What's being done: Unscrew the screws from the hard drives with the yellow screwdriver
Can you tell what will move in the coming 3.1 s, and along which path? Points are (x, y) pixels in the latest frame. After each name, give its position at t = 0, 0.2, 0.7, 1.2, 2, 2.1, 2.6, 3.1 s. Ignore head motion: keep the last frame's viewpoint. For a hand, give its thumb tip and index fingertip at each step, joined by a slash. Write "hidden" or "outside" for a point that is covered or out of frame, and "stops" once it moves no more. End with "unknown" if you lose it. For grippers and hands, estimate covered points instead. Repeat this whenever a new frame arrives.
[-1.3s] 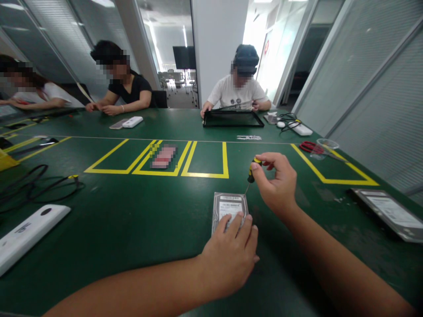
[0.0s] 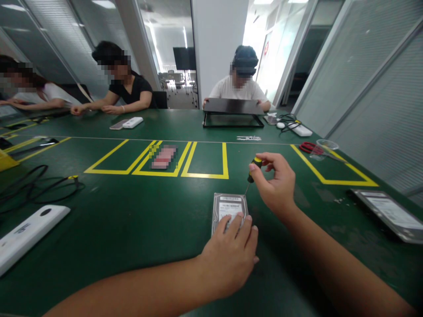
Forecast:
yellow and black screwdriver: (252, 174) (252, 176) (250, 174) (256, 171) (271, 158) (271, 162) (265, 199) (261, 196)
left hand: (260, 257)/(258, 227) (258, 257)/(255, 225) (260, 257)/(251, 220) (259, 256)/(252, 220) (258, 249)/(252, 216) (259, 249)/(252, 216) unknown
right hand: (253, 166)/(256, 157) (253, 167)/(255, 156) (246, 173)/(248, 170) (256, 166)/(255, 163) (266, 159)/(269, 149) (266, 164)/(265, 156) (273, 210)/(259, 204) (266, 210)/(256, 205)

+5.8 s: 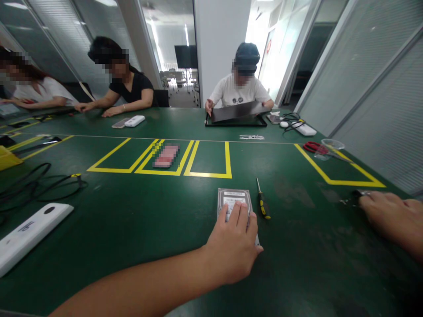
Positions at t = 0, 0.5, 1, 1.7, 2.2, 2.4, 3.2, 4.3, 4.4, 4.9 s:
right hand: (369, 205)/(364, 211) (355, 202)/(356, 209) unknown

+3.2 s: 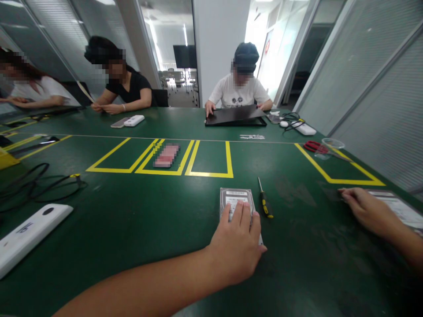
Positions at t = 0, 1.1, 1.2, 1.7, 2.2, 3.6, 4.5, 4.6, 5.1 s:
left hand: (268, 247)/(260, 214) (266, 247)/(260, 217) (267, 247)/(262, 215) (269, 248)/(259, 213) (252, 222)/(254, 222) (253, 217)/(252, 220) (251, 220)/(250, 223) (251, 220)/(251, 224) (251, 218)/(255, 220)
right hand: (343, 194)/(343, 197) (264, 219)/(260, 227) (260, 211)/(255, 218) (270, 199)/(267, 205) (260, 214)/(263, 224) (255, 213)/(256, 225) (254, 217)/(256, 227) stops

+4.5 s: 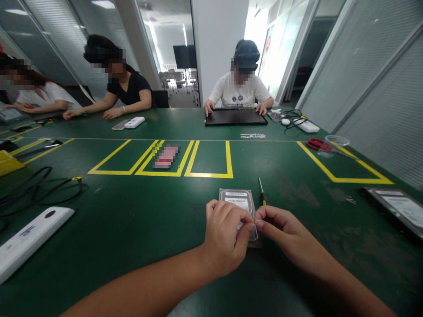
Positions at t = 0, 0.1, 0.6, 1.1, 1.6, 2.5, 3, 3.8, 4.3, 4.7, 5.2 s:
yellow and black screwdriver: (263, 198) (263, 198) (263, 198) (263, 198) (263, 198) (263, 198) (263, 198) (261, 197) (264, 202) (270, 197) (269, 172)
small silver screw: (254, 222) (255, 222) (256, 220) (257, 219) (256, 216) (220, 211) stops
left hand: (250, 222)/(249, 226) (250, 223)/(250, 226) (250, 221)/(254, 223) (253, 219)/(257, 222) (250, 217)/(250, 220) (218, 210)/(218, 213) stops
right hand: (253, 220)/(256, 229) (252, 220)/(256, 230) (254, 219)/(255, 229) (255, 219)/(254, 227) (258, 215)/(257, 223) (267, 206)/(267, 202) (264, 209)/(264, 203) (262, 211)/(258, 205) (262, 212)/(260, 201) (266, 203)/(265, 193) (267, 177)/(264, 168)

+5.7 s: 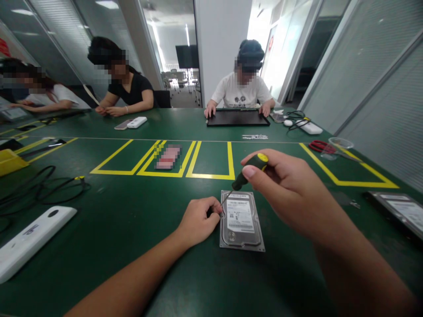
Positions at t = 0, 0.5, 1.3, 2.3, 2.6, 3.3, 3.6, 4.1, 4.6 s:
yellow and black screwdriver: (243, 179) (238, 191) (243, 189) (234, 196) (233, 196) (233, 195) (232, 195) (228, 197) (227, 196)
left hand: (215, 214)/(221, 215) (215, 207)/(219, 211) (217, 204)/(222, 203) (220, 216)/(223, 212) (221, 215)/(222, 213) (220, 215)/(222, 214) (219, 216)/(221, 214) (216, 216)/(221, 214) (219, 211)/(218, 215)
right hand: (243, 167)/(248, 176) (239, 180)/(242, 186) (244, 176)/(245, 180) (236, 182)/(235, 182) (236, 182)/(234, 181) (235, 182)/(233, 181) (234, 185)/(230, 173) (230, 188)/(229, 181) (234, 188)/(228, 181)

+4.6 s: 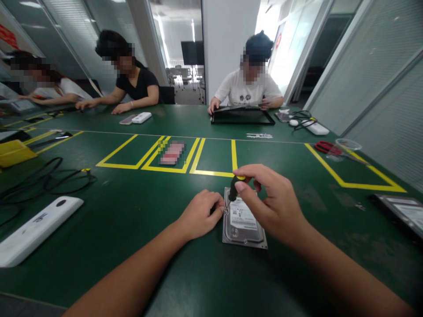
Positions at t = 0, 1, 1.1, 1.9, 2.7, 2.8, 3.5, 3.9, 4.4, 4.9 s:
right hand: (240, 184)/(234, 177) (240, 185)/(237, 179) (241, 185)/(236, 177) (239, 185)/(234, 178) (233, 186)/(236, 178) (233, 185)/(238, 180) (242, 181)/(234, 175) (230, 188)/(231, 180) (234, 184)/(230, 175) (237, 182)/(231, 173)

